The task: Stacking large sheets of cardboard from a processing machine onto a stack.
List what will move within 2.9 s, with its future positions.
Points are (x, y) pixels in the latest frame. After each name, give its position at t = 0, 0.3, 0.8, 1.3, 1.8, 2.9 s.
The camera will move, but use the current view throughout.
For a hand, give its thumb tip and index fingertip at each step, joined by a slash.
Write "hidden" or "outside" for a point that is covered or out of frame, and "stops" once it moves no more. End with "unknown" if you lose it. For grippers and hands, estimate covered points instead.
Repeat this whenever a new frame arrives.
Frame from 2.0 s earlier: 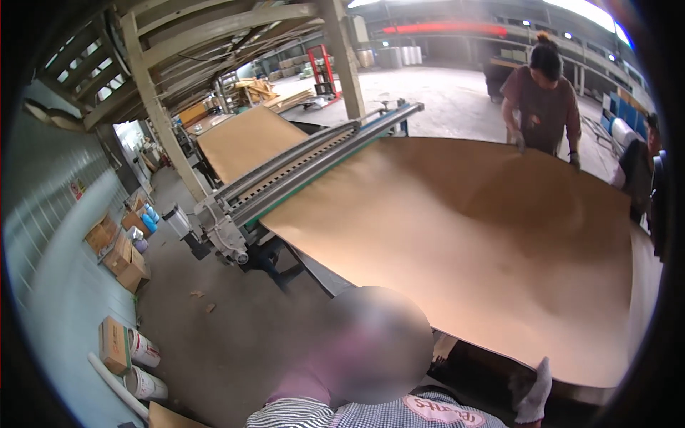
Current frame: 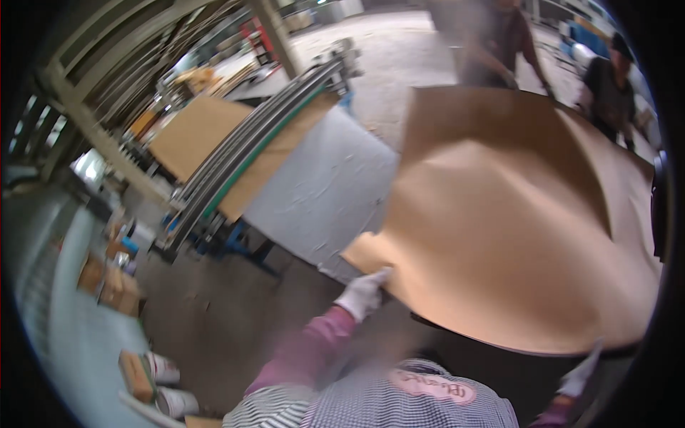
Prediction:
large brown cardboard sheet: (519, 219) (496, 212) (409, 179) stops
large brown cardboard sheet: (273, 158) (273, 158) (255, 190) (250, 187) (252, 177) (366, 180)
left hand: (372, 274)/(371, 284) (401, 298)/(405, 304) (261, 261)/(260, 266) (264, 230)/(269, 235) (264, 222)/(275, 225) (275, 232)/(280, 236)
right hand: (596, 329)/(589, 322) (547, 321)/(540, 321) (472, 320)/(469, 324) (313, 284)/(315, 285) (280, 215)/(280, 221) (371, 283)/(367, 265)

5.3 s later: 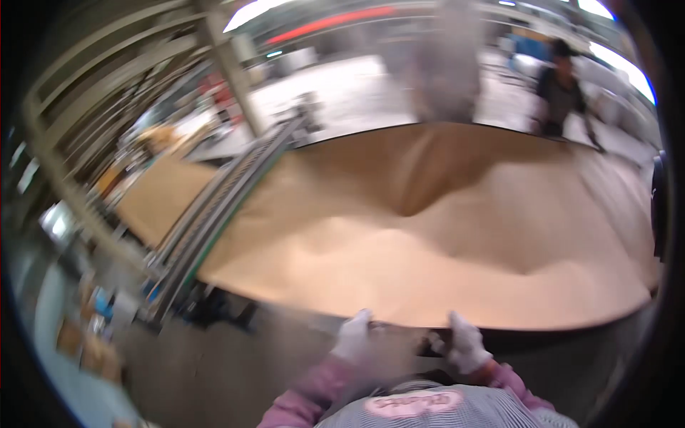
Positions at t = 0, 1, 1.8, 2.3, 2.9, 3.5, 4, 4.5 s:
large brown cardboard sheet: (428, 230) (503, 223) (522, 237) (491, 224) (547, 239) (547, 239) (547, 239) (552, 250)
large brown cardboard sheet: hidden hidden (277, 216) (277, 216) (269, 251) (288, 239) (301, 215) (311, 140)
left hand: (371, 309)/(381, 315) (306, 286)/(306, 283) (390, 311)/(389, 310) (380, 314)/(387, 316) (263, 302)/(252, 307) (241, 271)/(253, 270) (267, 264)/(296, 260) (259, 152)/(297, 145)
right hand: (470, 321)/(458, 323) (533, 304)/(523, 309) (576, 322)/(570, 316) (568, 324)/(564, 325) (461, 394)/(463, 399) (329, 273)/(329, 274) (329, 275)/(326, 250) (573, 312)/(574, 304)

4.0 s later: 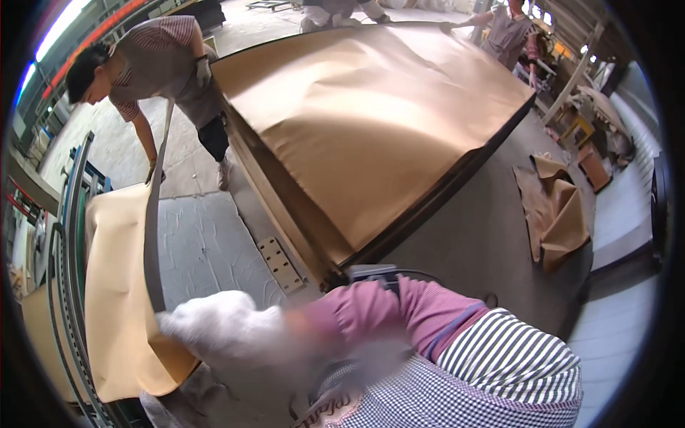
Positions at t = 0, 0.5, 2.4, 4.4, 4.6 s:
large brown cardboard sheet: (375, 123) (379, 126) (465, 68) hidden hidden
large brown cardboard sheet: (123, 289) (83, 189) (241, 193) (336, 140) (366, 130)
right hand: (196, 339)/(167, 317) (439, 161)/(435, 155) (370, 234)/(363, 228) (513, 98)/(502, 104) (486, 160)/(476, 163)

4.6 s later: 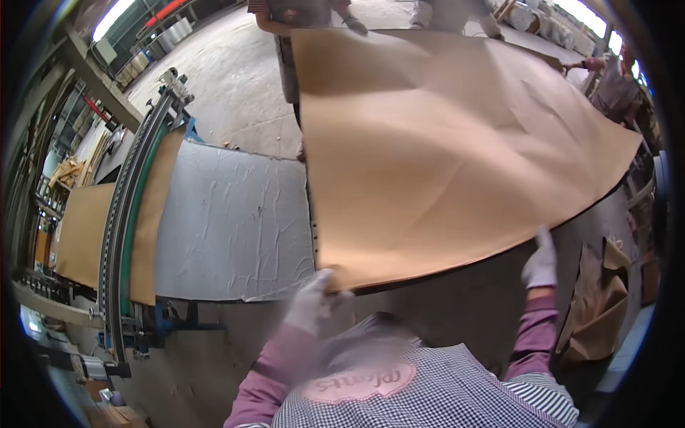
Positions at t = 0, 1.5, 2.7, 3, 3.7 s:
large brown cardboard sheet: (449, 155) (467, 142) stops
large brown cardboard sheet: (150, 214) (147, 243) (188, 182) (204, 207) (234, 209)
left hand: (331, 271)/(339, 268) (204, 303)/(211, 302) (179, 278)/(187, 272) (262, 297)/(276, 292) (268, 287)/(276, 283)
right hand: (552, 236)/(543, 234) (282, 299)/(276, 281) (329, 298)/(329, 266) (286, 317)/(283, 306) (437, 275)/(429, 271)

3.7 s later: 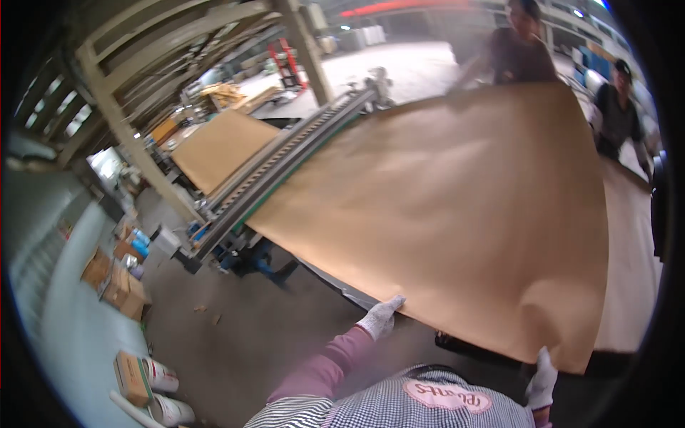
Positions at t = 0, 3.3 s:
large brown cardboard sheet: (449, 214) (593, 231)
left hand: (403, 296)/(408, 296) (494, 317)/(497, 320)
right hand: (545, 348)/(539, 343) (579, 344)/(567, 346)

